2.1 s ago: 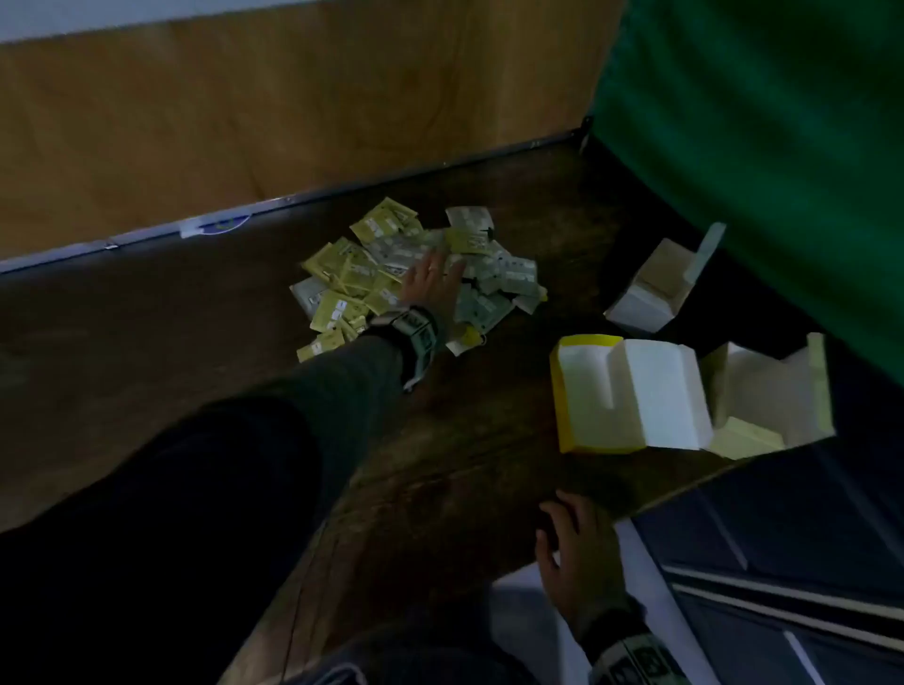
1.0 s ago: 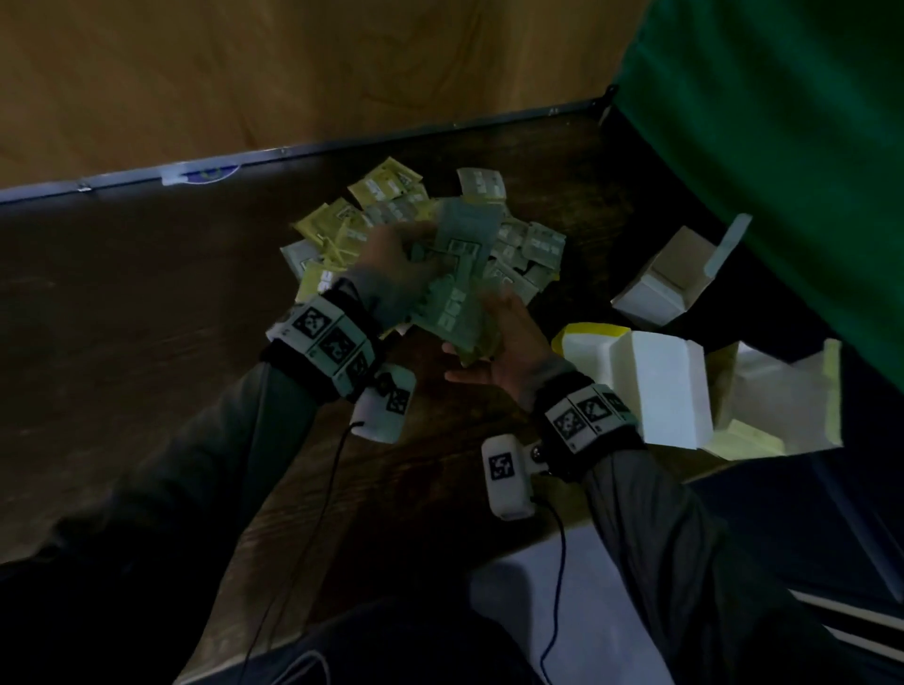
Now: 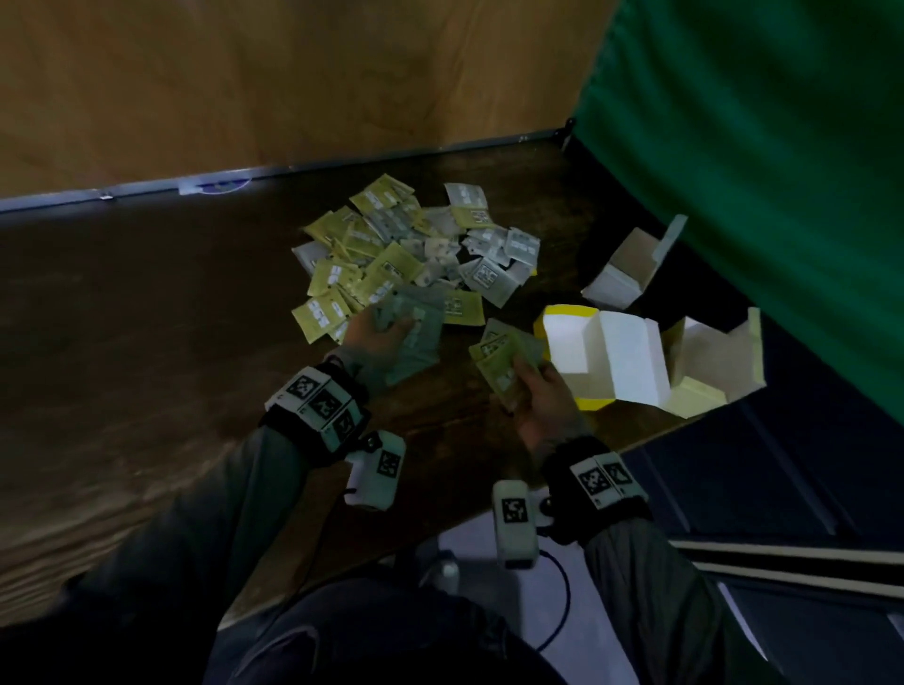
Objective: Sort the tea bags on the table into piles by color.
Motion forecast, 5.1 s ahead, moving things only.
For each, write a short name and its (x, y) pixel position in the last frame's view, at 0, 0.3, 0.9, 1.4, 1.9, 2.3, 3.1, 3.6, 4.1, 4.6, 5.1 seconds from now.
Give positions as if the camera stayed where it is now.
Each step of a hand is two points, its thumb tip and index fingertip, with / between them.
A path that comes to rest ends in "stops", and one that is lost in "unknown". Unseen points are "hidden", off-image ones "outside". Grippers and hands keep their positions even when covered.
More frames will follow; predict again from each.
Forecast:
bunch of grey tea bags: (411, 332) (374, 340) (228, 327) (233, 367) (222, 366) (222, 366) (222, 366) (222, 366) (222, 366) (259, 376) (255, 315)
few yellow tea bags: (500, 363) (426, 380) (384, 424) (372, 420) (372, 420) (372, 420) (372, 420) (372, 420) (372, 420) hidden hidden
stack of yellow tea bags: hidden hidden hidden hidden (352, 290) (364, 274) (356, 284) (397, 353) (402, 410) (345, 408) (266, 404)
left hand: (418, 317)/(412, 323) (410, 335)/(412, 340) (283, 321)/(279, 318) (295, 360)/(295, 353) (281, 383)/(270, 331) (375, 302)/(305, 267) (362, 298)/(357, 299) (349, 331)/(359, 343) (281, 455)/(336, 372) (245, 424)/(308, 375) (267, 363)/(279, 309)
right hand: (513, 360)/(509, 354) (431, 375)/(440, 370) (389, 412)/(425, 387) (350, 381)/(352, 374) (441, 332)/(455, 307) (450, 331)/(463, 315) (394, 294)/(389, 287) (395, 354)/(408, 341) (408, 403)/(427, 396) (334, 453)/(358, 387) (258, 452)/(296, 372)

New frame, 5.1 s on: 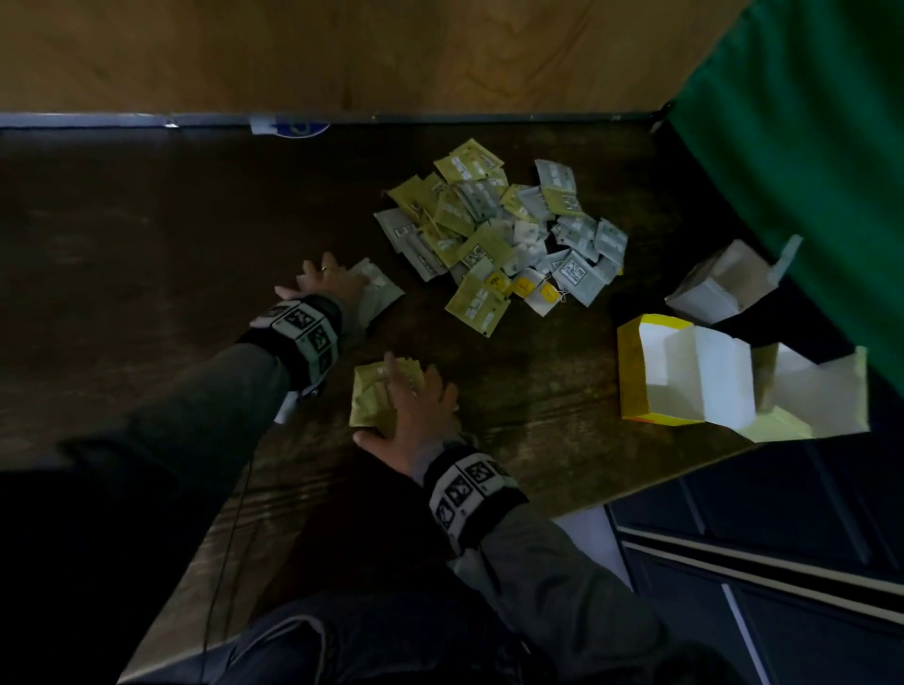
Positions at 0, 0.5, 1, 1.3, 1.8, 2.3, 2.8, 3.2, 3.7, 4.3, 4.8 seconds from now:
bunch of grey tea bags: (367, 291) (340, 292) stops
stack of yellow tea bags: (384, 393) (447, 381) stops
bunch of yellow tea bags: hidden hidden (492, 281) (510, 277) (528, 300) (480, 276) (389, 394) hidden hidden hidden hidden
small white tea bag: hidden hidden hidden hidden (553, 317) (584, 337) (548, 378) (490, 346) (461, 343) (501, 333) (504, 354)
white tea bags with yellow tags: (537, 291) (537, 291) (537, 291) (537, 291) (537, 291) (537, 291) (537, 291) (531, 290) (519, 294) (510, 333) (504, 374)
left hand: (359, 338)/(368, 279) (479, 320)/(493, 235) (482, 316)/(503, 241) (500, 306)/(506, 278) (530, 335)/(544, 303) (486, 288)/(488, 262) (385, 385)/(400, 321) (487, 323)/(492, 330) (457, 329)/(467, 326) (519, 314)/(521, 326) (527, 350)/(532, 349)
right hand: (356, 434)/(394, 353) (504, 449)/(533, 409) (503, 462)/(523, 444) (513, 450)/(535, 418) (551, 315)/(544, 313) (604, 322)/(581, 311) (548, 365)/(538, 369) (499, 308)/(498, 295) (508, 298)/(520, 295) (506, 347)/(513, 303) (526, 327)/(498, 341)

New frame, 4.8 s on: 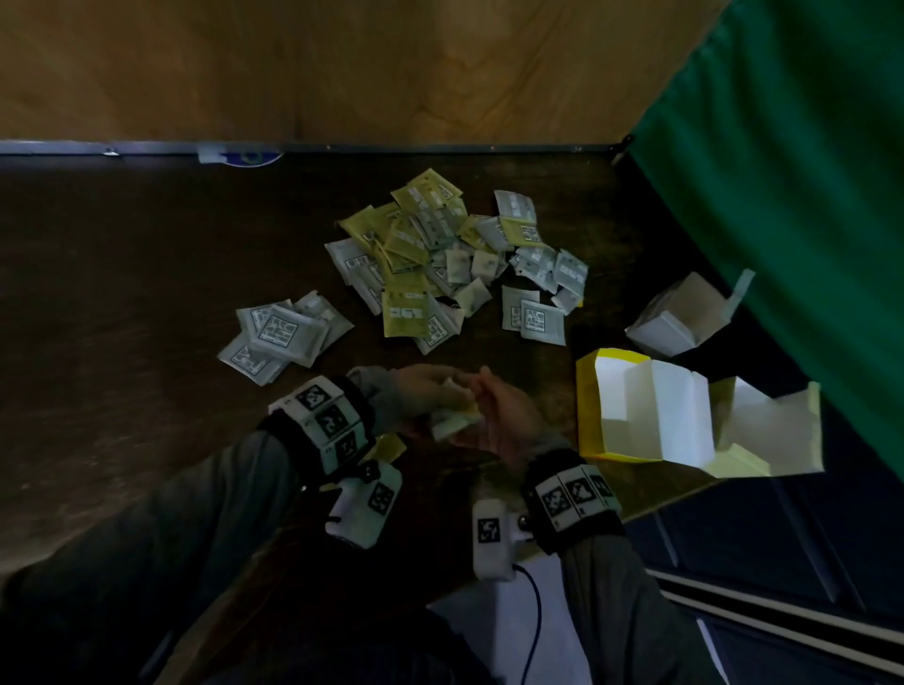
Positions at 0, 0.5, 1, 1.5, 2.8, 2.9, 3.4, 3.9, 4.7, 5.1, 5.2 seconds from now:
small white tea bag: (449, 401) (414, 396) (420, 392) hidden hidden hidden hidden hidden hidden hidden hidden
white tea bags with yellow tags: (455, 418) (449, 447) (449, 447) (447, 433) (483, 443) stops
white tea bag with yellow tag: (472, 297) (470, 297) (488, 337) (450, 418) hidden hidden hidden hidden hidden hidden hidden
few grey and yellow tea bags: (418, 318) (418, 318) (418, 318) (418, 318) (429, 331) (429, 328) (393, 312) (400, 326) (438, 322) (407, 327) (367, 313)
handful of grey tea bags: hidden hidden hidden (556, 270) (556, 270) (556, 270) (530, 259) (536, 265) (565, 303) (547, 321) (534, 319)
yellow tea bag: hidden (522, 233) (522, 233) (522, 233) (522, 233) (522, 233) (522, 233) (527, 230) (611, 230) (594, 252) (578, 251)
left hand: (473, 397)/(479, 396) (413, 397)/(412, 382) (407, 400)/(413, 371) (437, 419)/(439, 406) (437, 318)/(441, 303) (437, 315)/(438, 303) (397, 294)/(401, 283) (403, 308)/(408, 297) (442, 326)/(431, 271) (410, 332)/(405, 300) (364, 312)/(360, 290)
right hand: (477, 369)/(449, 383) (484, 312)/(468, 278) (501, 336)/(501, 332) (451, 457)/(444, 433) (529, 330)/(551, 310) (531, 309)/(559, 283) (512, 276)/(551, 237) (538, 264)/(539, 250) (551, 295)/(561, 278) (532, 314)/(541, 291) (518, 317)/(524, 297)

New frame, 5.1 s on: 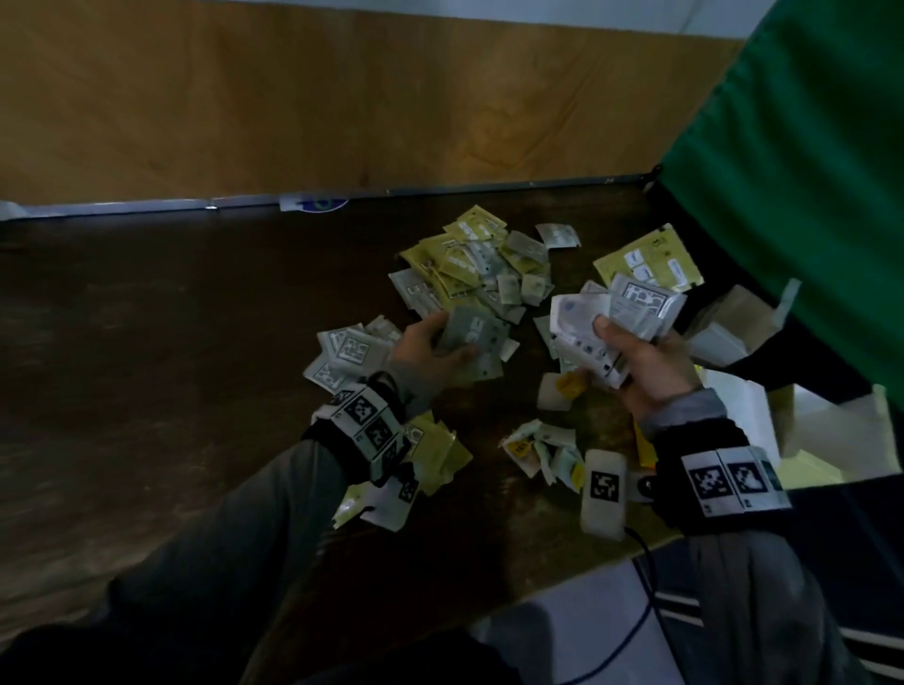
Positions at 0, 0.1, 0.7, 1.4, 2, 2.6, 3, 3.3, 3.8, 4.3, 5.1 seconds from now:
few grey and yellow tea bags: (473, 340) (434, 330) (371, 342) (363, 319) (363, 319) (363, 319) (363, 319) (363, 319) (363, 319) (363, 319) hidden
handful of grey tea bags: (610, 325) (598, 324) (590, 335) (574, 362) (610, 382) (592, 413) (552, 435) (546, 430) (546, 412) (476, 358) (380, 332)
yellow tea bag: (650, 261) (634, 261) (624, 274) (608, 299) (653, 325) (619, 360) (607, 397) (598, 497) (598, 497) (579, 486) (530, 439)
left hand: (481, 343)/(472, 315) (437, 327)/(430, 309) (381, 333)/(347, 318) (453, 380)/(455, 356) (537, 383)/(531, 380) (620, 385)/(593, 343) (576, 385)/(564, 375) (557, 371)/(555, 383) (547, 396)/(534, 370) (474, 340)/(459, 324) (397, 334)/(368, 290)
right hand: (595, 320)/(600, 299) (582, 323)/(585, 305) (572, 331)/(578, 313) (560, 362)/(561, 347) (592, 381)/(596, 366) (579, 435)/(575, 428) (544, 443)/(545, 424) (540, 439)/(538, 413) (552, 441)/(564, 402) (564, 522)/(591, 470) (543, 447)/(537, 439)

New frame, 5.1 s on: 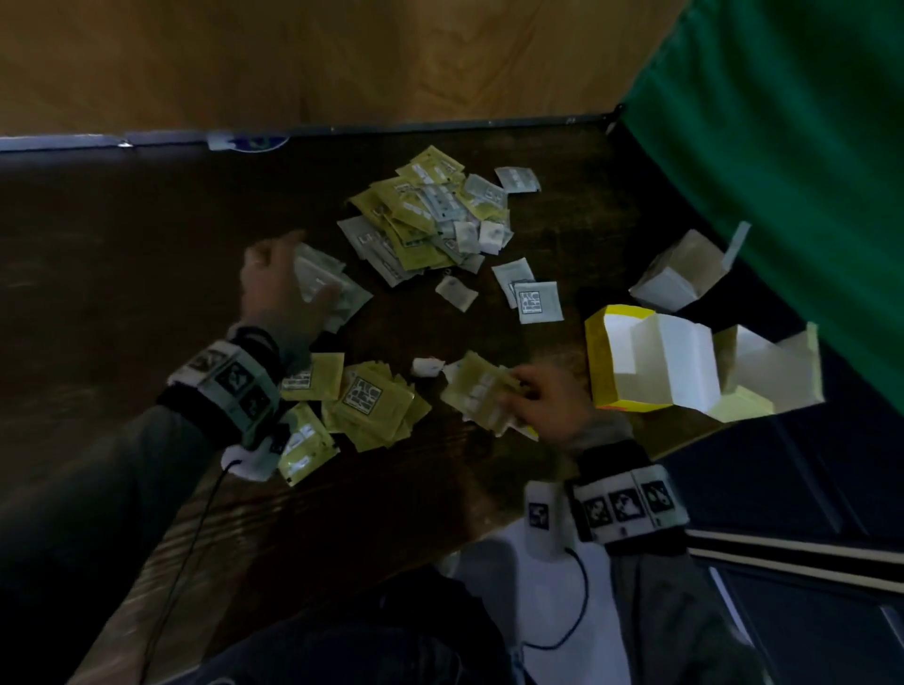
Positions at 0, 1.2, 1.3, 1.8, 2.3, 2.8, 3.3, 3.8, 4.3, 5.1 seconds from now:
stack of yellow tea bags: (376, 405) (383, 406) (391, 404) (400, 401) (383, 398) stops
white tea bags with yellow tags: hidden (490, 399) (498, 399) (515, 407) (525, 407) stops
handful of grey tea bags: (325, 287) (302, 292) stops
yellow tea bag: (480, 390) (419, 408) (419, 408) (419, 408) (419, 408) (419, 408) (419, 408) (419, 408) (419, 408) hidden
pair of grey tea bags: (528, 292) (528, 292) (528, 292) (528, 292) (526, 292) (514, 286) (334, 255) (318, 257) (305, 270) (283, 293)
handful of yellow tea bags: hidden (401, 220) (401, 220) (401, 220) (401, 220) (401, 220) (401, 220) (394, 198) (446, 174) (490, 249)
left hand: (342, 288)/(308, 240) (355, 479)/(377, 395) (371, 475)/(391, 387) (391, 474)/(429, 428) (394, 413)/(413, 392) (387, 373)/(403, 352) (332, 278)/(312, 242) (327, 274)/(318, 247) (336, 264)/(332, 238) (487, 260)/(434, 208)
right hand: (494, 397)/(488, 390) (486, 416)/(474, 385) (492, 416)/(484, 383) (476, 424)/(464, 413) (527, 306)/(546, 287) (518, 278)/(531, 272) (412, 239)/(416, 234) (385, 266)/(394, 197) (455, 185)/(446, 163) (489, 283)/(493, 249)

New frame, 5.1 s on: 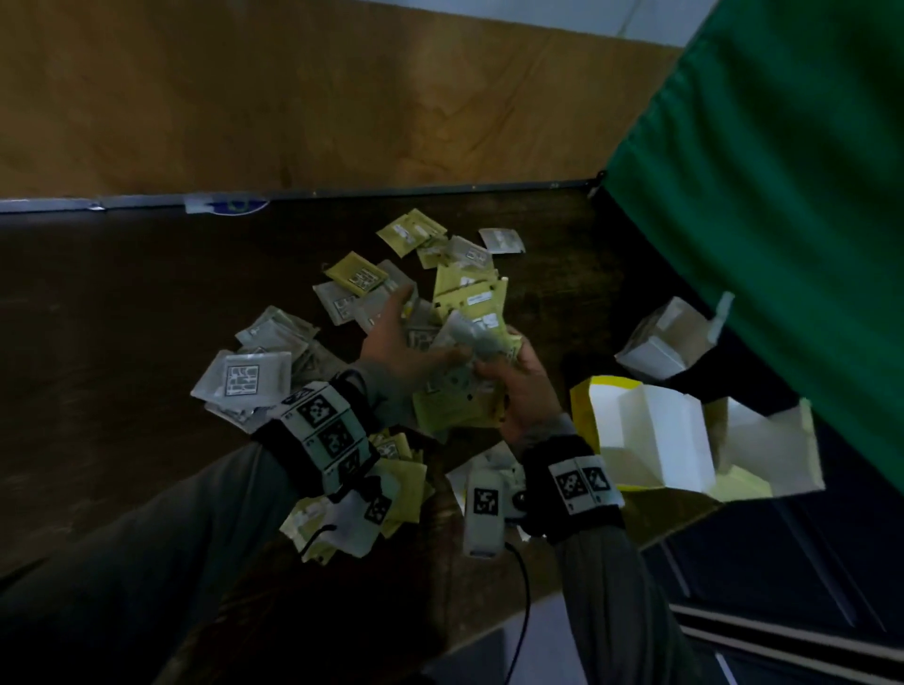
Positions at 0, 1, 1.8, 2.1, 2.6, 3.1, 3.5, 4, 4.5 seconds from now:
handful of yellow tea bags: (468, 346) (433, 444) (317, 499) stops
stack of grey tea bags: (438, 336) (328, 314) (246, 320) (287, 347) (359, 373) (294, 358) (141, 361) stops
yellow tea bag: hidden (359, 347) (296, 350) (343, 380) (440, 393) (383, 450) (361, 474) (329, 474) (295, 475)
grey tea bag: hidden hidden hidden hidden hidden (397, 507) (387, 516) (412, 437) hidden
left hand: (468, 344)/(414, 284) (341, 294)/(320, 272) (261, 297)/(238, 268) (312, 324)/(281, 290) (372, 349)/(374, 326) (296, 328)/(290, 320) (341, 409)/(345, 355) (387, 435)/(381, 386) (274, 395)/(265, 331)
right hand: (472, 364)/(476, 327) (448, 402)/(445, 402) (468, 422)/(471, 405) (349, 468)/(358, 452) (445, 412)/(447, 394) (392, 457)/(406, 479) (374, 485)/(384, 488) (435, 426)/(420, 430) (432, 455)/(425, 458)

